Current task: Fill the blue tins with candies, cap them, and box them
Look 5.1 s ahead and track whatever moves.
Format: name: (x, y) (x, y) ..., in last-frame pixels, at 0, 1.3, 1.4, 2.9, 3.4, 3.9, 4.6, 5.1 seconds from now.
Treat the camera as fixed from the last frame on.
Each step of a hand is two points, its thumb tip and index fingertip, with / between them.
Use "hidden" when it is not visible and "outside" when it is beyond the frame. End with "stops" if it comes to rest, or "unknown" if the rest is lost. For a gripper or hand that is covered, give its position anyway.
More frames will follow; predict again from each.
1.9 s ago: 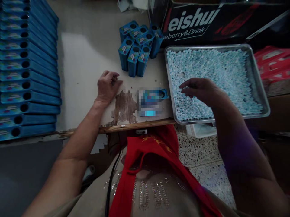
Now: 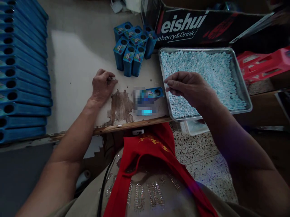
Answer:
blue candy tin: (151, 96) (151, 96) (151, 96) (57, 19) outside outside hidden hidden
left hand: (115, 82)/(114, 80) (118, 79)/(114, 82) (116, 77)/(113, 82) (56, 28)/outside outside outside (130, 77)/(117, 45) (121, 65)/(117, 48)
right hand: (162, 82)/(165, 84) (174, 70)/(177, 75) (174, 72)/(175, 77) (173, 82)/(172, 83) unknown

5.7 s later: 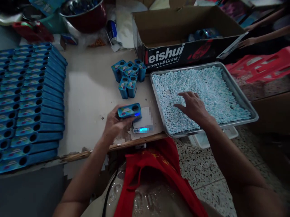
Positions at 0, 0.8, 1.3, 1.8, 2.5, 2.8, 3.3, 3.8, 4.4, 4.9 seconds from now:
blue candy tin: (130, 113) (142, 116) (142, 116) (142, 116) (142, 116) (142, 116) (142, 116) (94, 136) (57, 155) (57, 153)
blue candy tin: (132, 86) (132, 86) (132, 86) (132, 86) (132, 86) (132, 86) (132, 86) (132, 86) (132, 86) (138, 95)
left hand: (135, 119)/(128, 108) (118, 123)/(113, 114) (128, 125)/(122, 115) (134, 127)/(128, 116) (127, 128)/(122, 117) (124, 126)/(119, 117) (136, 125)/(128, 112) (97, 139)/(98, 131) (56, 155)/(55, 142) (62, 151)/(56, 147)
right hand: (175, 104)/(177, 95) (181, 110)/(178, 108) (179, 113)/(176, 114) (161, 114)/(158, 114) (147, 113)/(148, 114) (170, 104)/(171, 103) (168, 111)/(166, 109) (161, 113)/(161, 113) (143, 92)/(136, 87) (141, 95)/(142, 95)

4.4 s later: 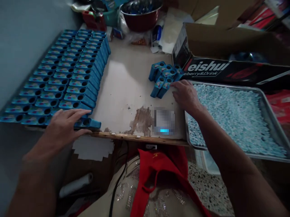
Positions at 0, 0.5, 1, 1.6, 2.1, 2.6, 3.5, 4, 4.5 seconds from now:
blue candy tin: (165, 87) (170, 94) (174, 115) stops
left hand: (86, 123)/(89, 112) (96, 120)/(95, 115) (132, 115)/(134, 113) (141, 113)/(142, 111) (143, 116)/(145, 114) (140, 118)/(143, 116) (150, 119)/(150, 116) (155, 129)/(156, 127) (149, 123)/(151, 120)
right hand: (174, 93)/(168, 86) (173, 95)/(173, 95) (187, 115)/(187, 110) (199, 119)/(196, 116) (203, 122)/(202, 121) (189, 115)/(180, 114) (202, 122)/(201, 116) (191, 122)/(187, 117) (198, 119)/(197, 118)

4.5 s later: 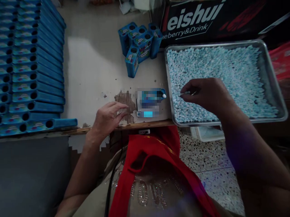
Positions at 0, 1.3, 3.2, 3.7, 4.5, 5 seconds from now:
blue candy tin: (153, 96) (154, 96) (150, 97) (150, 97) (178, 82) (144, 81)
left hand: (127, 112)/(128, 109) (166, 91)/(165, 91) (112, 99)/(113, 98) (130, 104)/(122, 97) (173, 86)/(181, 85) (146, 87)/(136, 78)
right hand: (180, 96)/(179, 95) (188, 97)/(185, 96) unknown

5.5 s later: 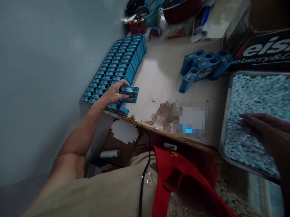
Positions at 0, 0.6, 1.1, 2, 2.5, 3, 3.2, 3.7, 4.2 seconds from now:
blue candy tin: (129, 94) (197, 108) (201, 108) (201, 108) (192, 104) (124, 100) (125, 99) (132, 99) (146, 97)
blue candy tin: (188, 81) (188, 81) (188, 81) (188, 81) (188, 81) (191, 80) (199, 92) (202, 113) (194, 110)
left hand: (130, 98)/(129, 88) (194, 113)/(195, 102) (182, 112)/(182, 96) (192, 108)/(190, 90) (189, 108)/(195, 97) (127, 101)/(132, 96) (126, 101)/(131, 97) (133, 97)/(129, 98) unknown
right hand: (242, 117)/(244, 118) (249, 112)/(251, 110) (236, 108)/(232, 107) (217, 102)/(215, 105) (228, 90)/(221, 91) (191, 80)/(194, 81) (202, 92)/(205, 96) (211, 114)/(212, 114) (252, 138)/(245, 122)

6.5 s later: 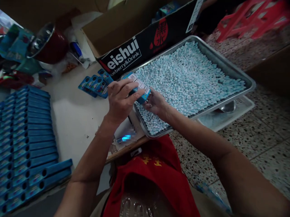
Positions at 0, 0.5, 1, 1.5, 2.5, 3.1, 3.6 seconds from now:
blue candy tin: (138, 89) (138, 90) (134, 95) (117, 125) (113, 132) stops
handful of pale blue candies: hidden (148, 99) (147, 100) (145, 103) (122, 128) (122, 126) (120, 126)
left hand: (138, 92)/(140, 92) (135, 88)/(141, 88) (130, 93)/(133, 91) (121, 128)/(112, 124) (102, 148)/(96, 143) (105, 144)/(99, 138) (113, 140)/(107, 133)
right hand: (142, 85)/(143, 91) (150, 87)/(147, 91) (148, 90)/(144, 92) (141, 100)/(139, 94) (108, 122)/(116, 122) (115, 122)/(115, 121) (110, 127)/(115, 123)

